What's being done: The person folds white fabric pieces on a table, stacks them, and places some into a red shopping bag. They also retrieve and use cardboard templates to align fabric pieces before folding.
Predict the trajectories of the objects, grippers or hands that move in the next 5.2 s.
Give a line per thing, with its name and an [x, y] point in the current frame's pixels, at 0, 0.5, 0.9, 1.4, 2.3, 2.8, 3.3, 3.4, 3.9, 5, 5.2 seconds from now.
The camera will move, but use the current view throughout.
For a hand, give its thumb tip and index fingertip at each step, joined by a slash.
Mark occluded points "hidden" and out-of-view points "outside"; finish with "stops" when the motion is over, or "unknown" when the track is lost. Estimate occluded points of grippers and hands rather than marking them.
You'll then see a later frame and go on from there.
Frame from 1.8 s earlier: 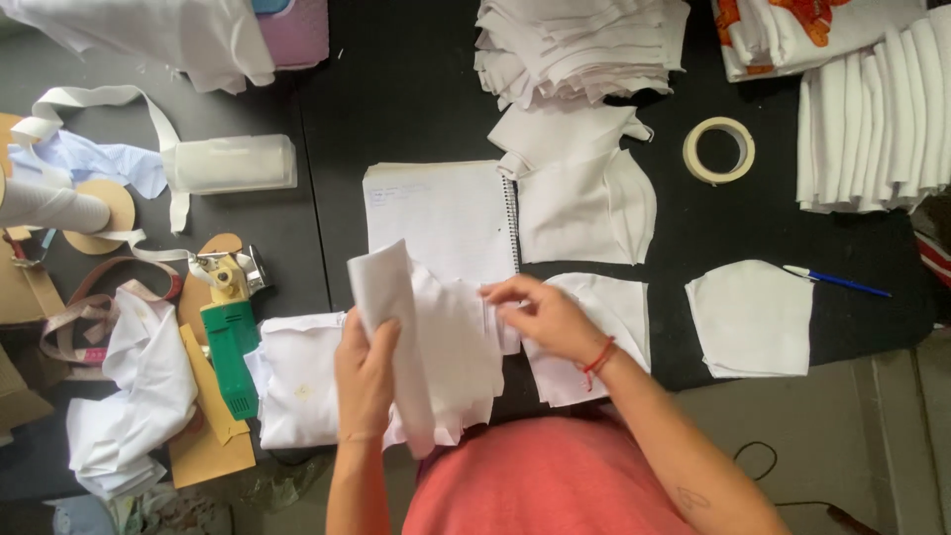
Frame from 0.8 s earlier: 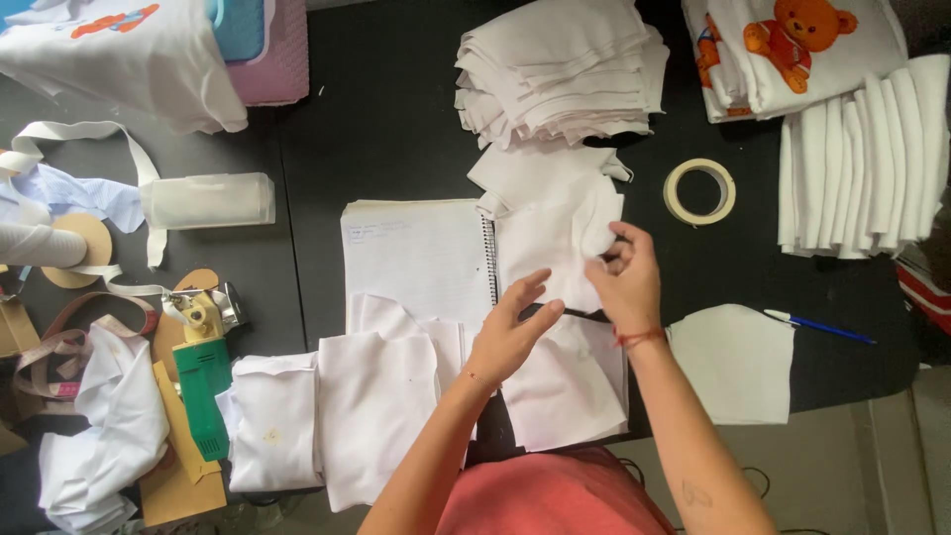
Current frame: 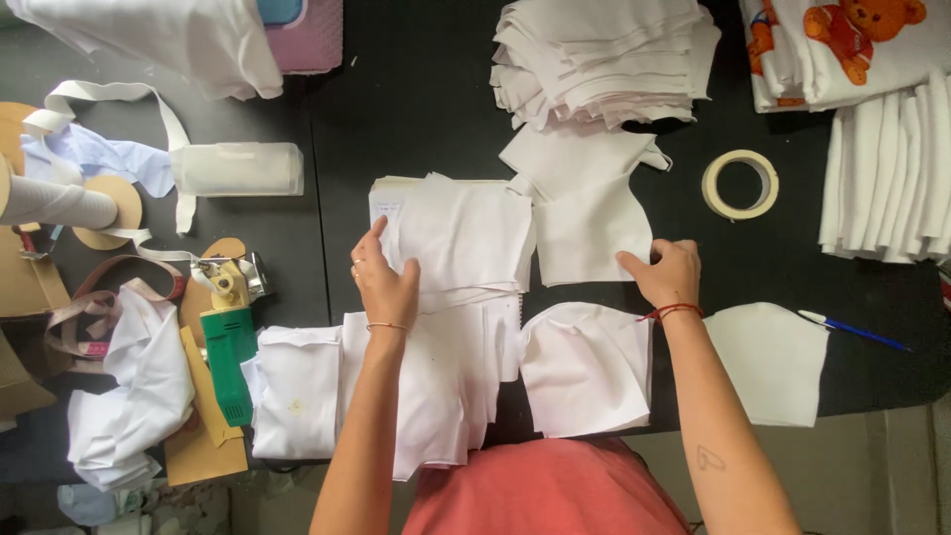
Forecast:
white fabric sleeve piece: [591, 232] [532, 275] [602, 401] [771, 370] [647, 270] [450, 232] [452, 228] [444, 217] [565, 136] [502, 180] [481, 146]
long white fabric offcut with ragged edge: [576, 158] [576, 158] [576, 158] [576, 158] [576, 158] [576, 158] [576, 158] [576, 158] [576, 158] [600, 167] [590, 176]
left hand: [418, 268]/[389, 227] [454, 269]/[510, 274] [584, 420]/[595, 401] [729, 358]/[713, 339] [446, 301]/[445, 286] [412, 289]/[403, 292] [433, 258]/[425, 266] [441, 238]/[440, 242] [427, 285]/[403, 296] [515, 217]/[541, 175] [454, 176]/[475, 144]
right hand: [621, 261]/[646, 260] [519, 329]/[514, 313] [617, 408]/[612, 384] [808, 365]/[809, 353] [671, 278]/[666, 251] [448, 303]/[436, 273] [466, 287]/[467, 239] [454, 265]/[458, 213] [576, 149]/[580, 147] [596, 181]/[598, 195] [608, 191]/[608, 192]

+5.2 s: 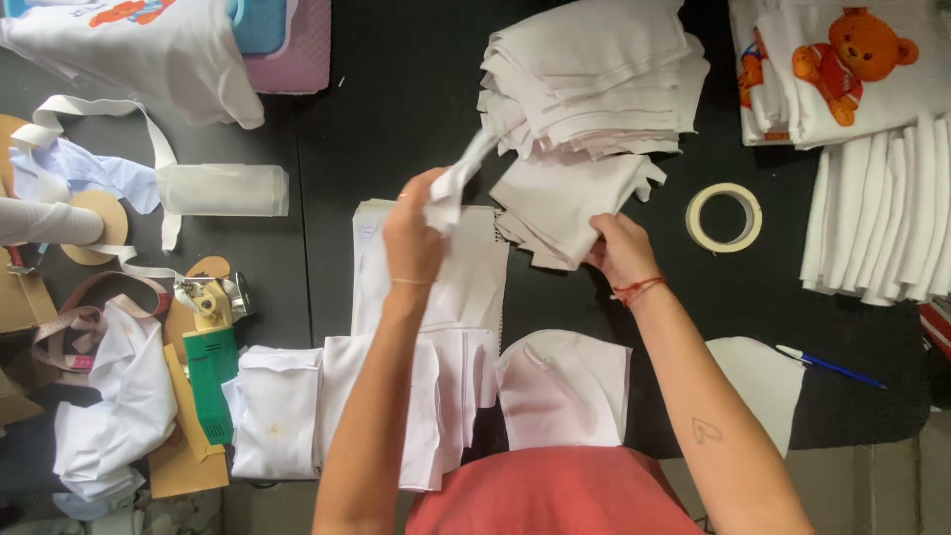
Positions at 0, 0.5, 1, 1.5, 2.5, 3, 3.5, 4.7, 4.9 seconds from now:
white fabric sleeve piece: [458, 181] [397, 251] stops
long white fabric offcut with ragged edge: [572, 205] [589, 222] [674, 251] [696, 281] [592, 253] [625, 255] [601, 262] [606, 258] [615, 259]
left hand: [430, 211]/[450, 181] [513, 262]/[515, 235] [687, 312]/[674, 292] [654, 320]/[648, 260] [638, 307]/[625, 282] [592, 316]/[595, 287] [434, 314]/[412, 289] [489, 291]/[480, 278] [483, 296]/[478, 280]
right hand: [589, 220]/[590, 220] [602, 271]/[609, 249] [777, 284]/[710, 273] [724, 301]/[722, 285] [637, 271]/[642, 267] [726, 274]/[732, 255] [677, 276]/[682, 270] [717, 285]/[750, 277] [767, 287]/[812, 281]

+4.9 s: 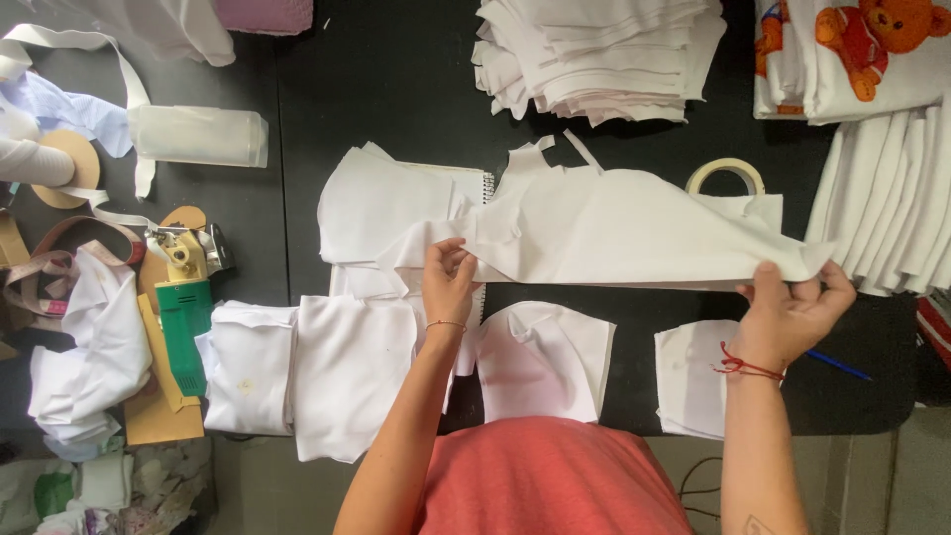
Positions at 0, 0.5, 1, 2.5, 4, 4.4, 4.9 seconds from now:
left hand: [469, 261]/[465, 244] [477, 289]/[465, 278] [477, 359]/[484, 328] [508, 385]/[493, 374] [480, 349]/[479, 329] [483, 353]/[487, 338] [493, 375]/[485, 365]
right hand: [765, 268]/[814, 264] [676, 329]/[681, 317] [576, 381]/[583, 367] [514, 360]/[513, 364] [524, 369]/[532, 356] [524, 371]/[532, 359] [527, 382]/[519, 367]

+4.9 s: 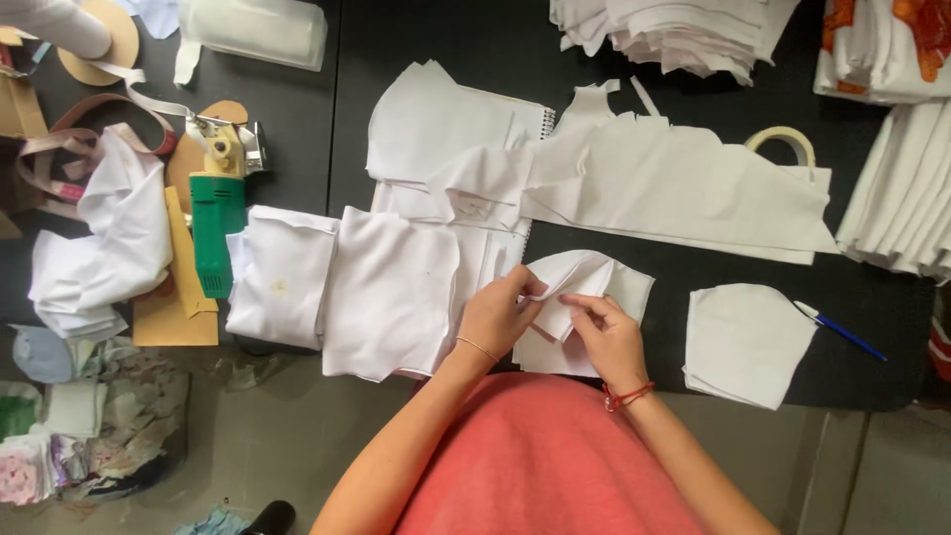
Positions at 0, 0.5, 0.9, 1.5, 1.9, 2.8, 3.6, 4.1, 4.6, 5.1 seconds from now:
stack of pinkish-white sleeve pieces: [582, 305] [584, 303] [583, 302] [585, 302] [584, 302] [585, 308] [582, 313] [575, 306] [455, 300] [258, 359]
stack of white sleeve pieces: [746, 343] [746, 343] [746, 343] [746, 343] [746, 343] [746, 343] [747, 342] [786, 297] [511, 306] [285, 346]
left hand: [540, 302]/[533, 292] [542, 316]/[541, 306] [561, 326]/[542, 309] [557, 315]/[546, 303] [557, 316]/[545, 304] [532, 254]/[555, 238] [560, 300]/[552, 253] [565, 325]/[572, 309] [456, 322]/[496, 287] [214, 387]/[249, 341]
right hand: [572, 314]/[565, 299] [563, 293]/[565, 299] [573, 298]/[568, 303] [571, 295]/[566, 299] [574, 298]/[568, 301] [591, 319]/[610, 280] [765, 348]/[788, 353] [772, 320]/[800, 319] [553, 366]/[522, 376] [286, 402]/[259, 406]

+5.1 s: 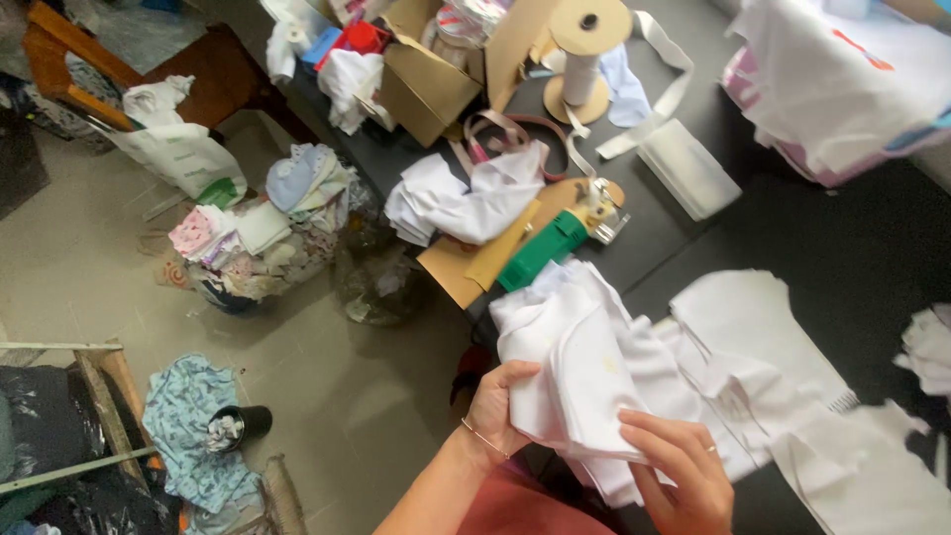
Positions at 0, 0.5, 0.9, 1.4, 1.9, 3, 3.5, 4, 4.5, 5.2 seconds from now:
folded white fabric panels: [642, 364] [642, 364] [642, 364] [642, 364] [642, 364] [642, 364] [642, 364] [642, 364] [640, 416] [714, 514]
stack of pinkish-white sleeve pieces: [542, 364] [386, 233] [406, 176] [354, 114] [389, 163] [380, 150] stops
stack of white sleeve pieces: [602, 386] [441, 267] [478, 225] [488, 166] [509, 159] [425, 199] stops
left hand: [538, 366]/[567, 354] [357, 210]/[382, 205] [374, 145]/[372, 139] [328, 85]/[330, 87] [340, 118]/[342, 101] [558, 310]/[525, 313] [632, 445]/[629, 383] [606, 414]/[596, 355] [611, 416]/[599, 380] outside/[699, 525]
right hand: [633, 444]/[624, 431] [440, 256]/[438, 247] [462, 199]/[471, 191] [465, 121]/[477, 115] [476, 128]/[475, 112] [553, 411]/[571, 456] outside [682, 521]/[679, 503] [684, 518]/[681, 500] [712, 504]/[710, 514]

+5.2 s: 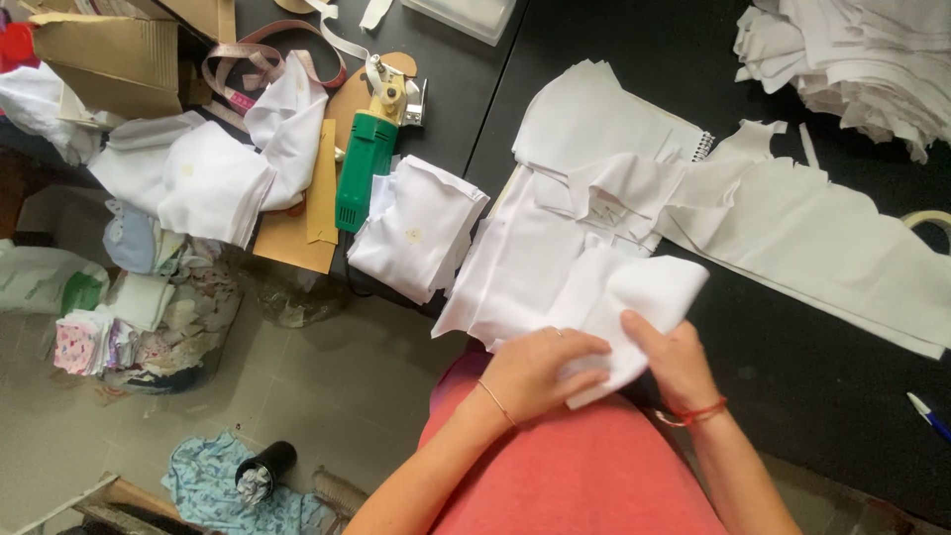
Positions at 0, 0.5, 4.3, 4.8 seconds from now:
folded white fabric panels: [624, 320] [756, 334] hidden hidden
left hand: [591, 368]/[601, 343] [489, 297]/[462, 273] outside outside
right hand: [620, 312]/[627, 319] [765, 325]/[775, 312] unknown

